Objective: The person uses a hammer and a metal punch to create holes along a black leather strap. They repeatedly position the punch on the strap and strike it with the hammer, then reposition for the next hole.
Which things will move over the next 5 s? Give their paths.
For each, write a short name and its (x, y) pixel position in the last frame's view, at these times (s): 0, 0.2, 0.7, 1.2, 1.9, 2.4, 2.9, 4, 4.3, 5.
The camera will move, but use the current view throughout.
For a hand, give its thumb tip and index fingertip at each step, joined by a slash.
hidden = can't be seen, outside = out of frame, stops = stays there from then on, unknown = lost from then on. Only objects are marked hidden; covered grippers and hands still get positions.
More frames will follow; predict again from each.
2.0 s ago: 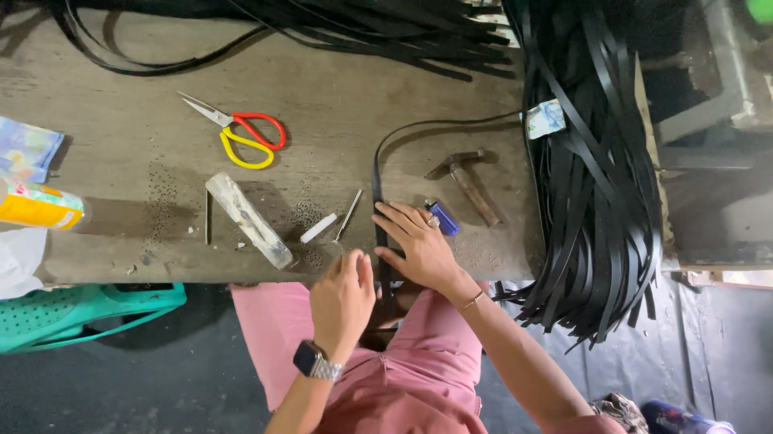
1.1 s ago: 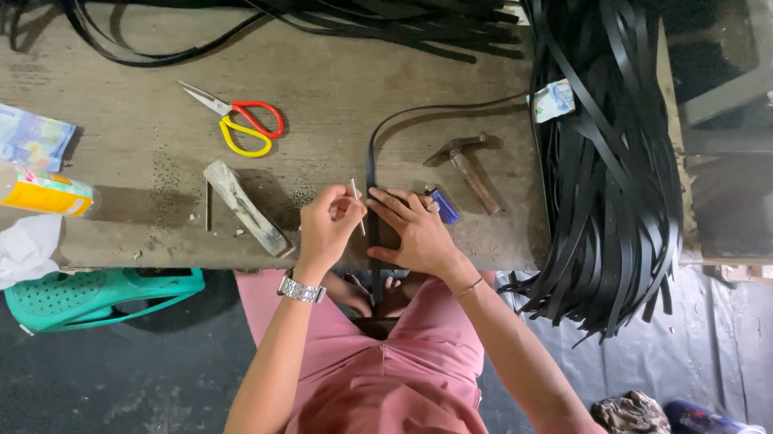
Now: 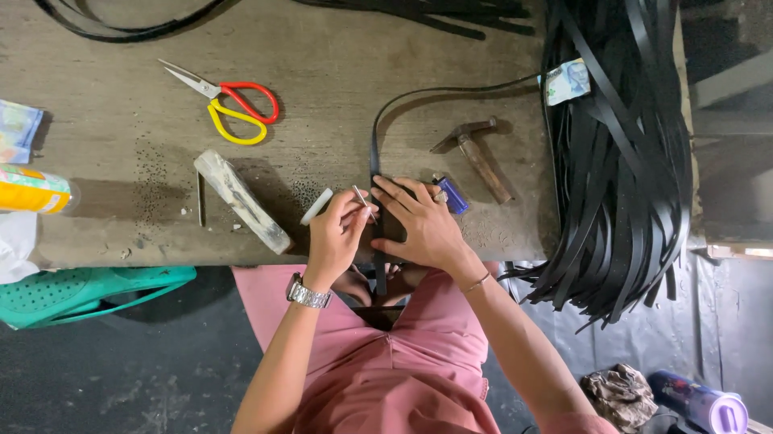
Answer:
wooden-handled hammer: (478, 157) (478, 157) (478, 157) (478, 157) (473, 154) (457, 190) (438, 228) (486, 165) stops
thin silver metal punch: (364, 203) (365, 203) (365, 203) (369, 205) (377, 215) (381, 216) (382, 218) (344, 198) (359, 204) (367, 205)
left hand: (365, 207)/(364, 194) (367, 208)/(365, 194) (367, 210)/(368, 195) (371, 211)/(374, 200) (379, 221)/(381, 218) (378, 222)/(379, 220) (380, 224)/(382, 224) (348, 201)/(354, 201) (366, 209)/(372, 210) (373, 209)/(379, 213)
right hand: (368, 243)/(375, 195) (368, 244)/(372, 193) (369, 242)/(372, 193) (369, 244)/(372, 192) (464, 177)/(485, 152) (455, 214)/(465, 220) (443, 253)/(454, 253) (375, 246)/(377, 213) stops

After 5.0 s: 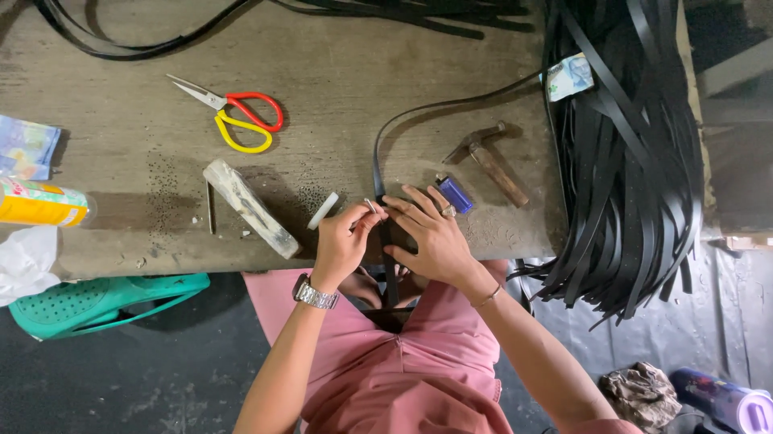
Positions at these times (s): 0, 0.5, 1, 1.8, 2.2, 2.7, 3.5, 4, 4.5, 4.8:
wooden-handled hammer: (492, 164) (492, 164) (482, 179) (435, 216) (489, 157) (496, 162) (496, 162) (491, 157) (444, 214) (456, 224)
thin silver metal punch: (372, 207) (379, 212) (383, 215) (386, 216) (386, 216) (350, 196) (371, 203) (380, 211) stops
left hand: (378, 211)/(384, 214) (384, 216)/(387, 219) (386, 217)/(389, 220) (386, 219)/(388, 222) (387, 219)/(389, 220) (351, 198)/(360, 200) (376, 208)/(383, 212) (382, 213)/(388, 217) stops
right hand: (382, 248)/(387, 212) (447, 193)/(459, 168) (478, 199)/(493, 208) (442, 235)/(452, 240) (497, 180)/(505, 158) (375, 244)/(383, 211) (377, 251)/(388, 211) (485, 175)/(504, 156) (435, 235)/(449, 231) (451, 242)/(461, 231)

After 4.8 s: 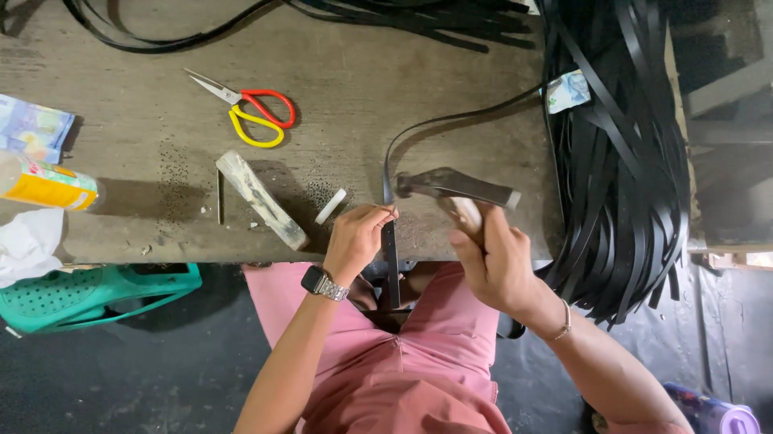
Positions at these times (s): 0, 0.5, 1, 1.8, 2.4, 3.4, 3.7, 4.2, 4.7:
wooden-handled hammer: (467, 216) (502, 174) (505, 173) (505, 173) (505, 173) (430, 215) (433, 213) (504, 164) (509, 169)
thin silver metal punch: (393, 211) (393, 212) (392, 211) (382, 201) (386, 204) (394, 215) (394, 216) (394, 211) (359, 190)
left hand: (391, 211)/(398, 213) (392, 212)/(399, 214) (393, 211)/(396, 215) (386, 206)/(392, 210) (390, 208)/(394, 214) (390, 215)/(397, 216) (390, 216)/(394, 218) (394, 213)/(398, 215) (361, 192)/(371, 198)
right hand: (460, 235)/(469, 225) (497, 191)/(511, 174) (388, 233)/(386, 195) (388, 249)/(396, 213) (388, 247)/(398, 214) (434, 237)/(447, 230) (436, 237)/(447, 229) (507, 189)/(517, 167) (389, 231)/(390, 202)

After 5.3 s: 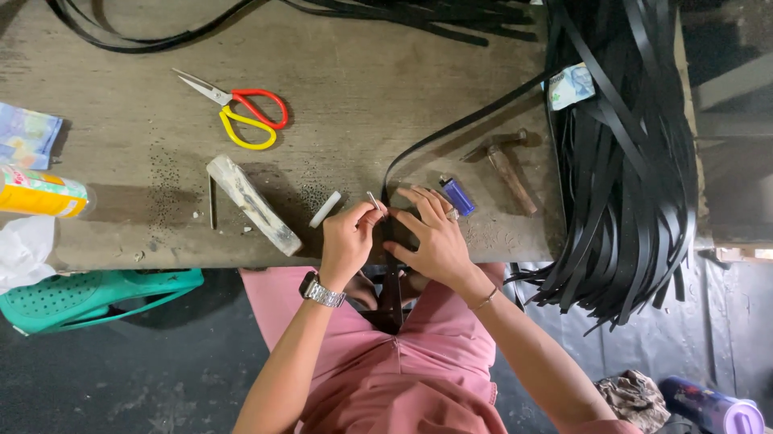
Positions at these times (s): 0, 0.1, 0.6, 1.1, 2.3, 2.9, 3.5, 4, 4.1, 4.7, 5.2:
wooden-handled hammer: (507, 171) (507, 171) (507, 171) (500, 175) (502, 164) (507, 174) (507, 174) (507, 174) (507, 174) (506, 169) (439, 217)
thin silver metal punch: (374, 201) (374, 202) (383, 208) (387, 214) (387, 213) (363, 202) (372, 202) (378, 206) (379, 207) (386, 211) (389, 212)
right hand: (384, 245)/(393, 215) (385, 244)/(393, 215) (440, 203)/(444, 186) (495, 192)/(512, 204) (504, 191)/(518, 166) (382, 244)/(387, 209) (382, 253)/(391, 216) (385, 253)/(392, 217) (392, 246)/(399, 215) (501, 186)/(513, 203) (449, 246)/(460, 245)

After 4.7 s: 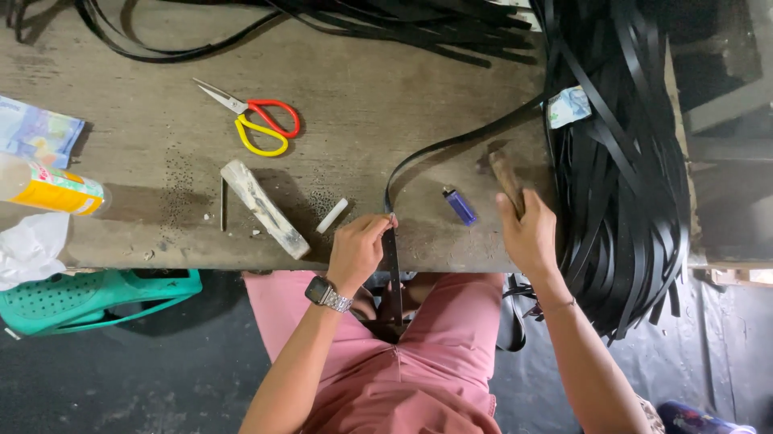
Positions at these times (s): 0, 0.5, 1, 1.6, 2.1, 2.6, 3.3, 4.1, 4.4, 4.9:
wooden-handled hammer: (507, 181) (443, 222) (494, 193) (511, 185) stops
thin silver metal punch: (391, 218) (394, 220) (393, 221) (394, 222) (390, 219) (391, 218) (387, 215) (369, 213) (391, 222) (367, 213)
left hand: (385, 222)/(394, 226) (385, 222)/(396, 223) (389, 222)/(396, 224) (397, 227)/(398, 224) (390, 221)/(395, 225) (389, 218)/(395, 222) (387, 218)/(394, 219) (372, 215)/(380, 217) (392, 225)/(394, 228) (370, 211)/(379, 219)
right hand: (502, 197)/(514, 214) (453, 250)/(464, 250) (493, 210)/(508, 201) (443, 233)/(447, 220) (394, 236)/(399, 227) (396, 241)/(402, 228) (409, 237)/(407, 219) (414, 269)/(404, 250) (390, 243)/(396, 208) (381, 260)/(384, 217)

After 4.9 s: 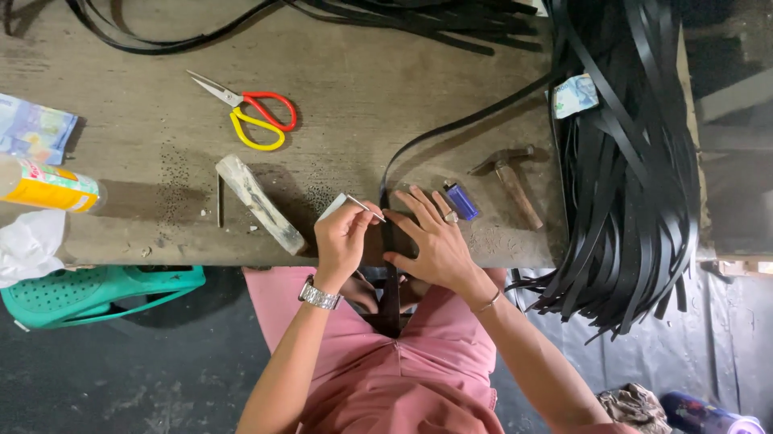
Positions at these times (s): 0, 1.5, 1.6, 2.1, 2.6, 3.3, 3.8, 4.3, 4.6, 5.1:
wooden-handled hammer: (513, 186) (513, 186) (513, 186) (476, 216) (417, 228) (507, 182) stops
thin silver metal punch: (366, 209) (383, 212) (384, 213) (388, 217) (389, 217) (386, 213) (387, 214) (385, 213) (369, 207) (369, 205)
left hand: (369, 206)/(379, 215) (379, 218)/(388, 222) (383, 216)/(390, 220) (386, 218)/(391, 219) (386, 218)/(390, 219) (390, 219)/(392, 218) (390, 215)/(388, 219) (387, 216)/(388, 219) (378, 211)/(382, 219) (379, 211)/(383, 215)
right hand: (382, 256)/(384, 212) (428, 221)/(433, 201) (486, 195)/(504, 172) (471, 234)/(486, 239) (422, 248)/(432, 230) (455, 210)/(464, 184) (393, 233)/(397, 220) (392, 240)/(393, 211) (385, 244)/(385, 212) (386, 258)/(391, 218)

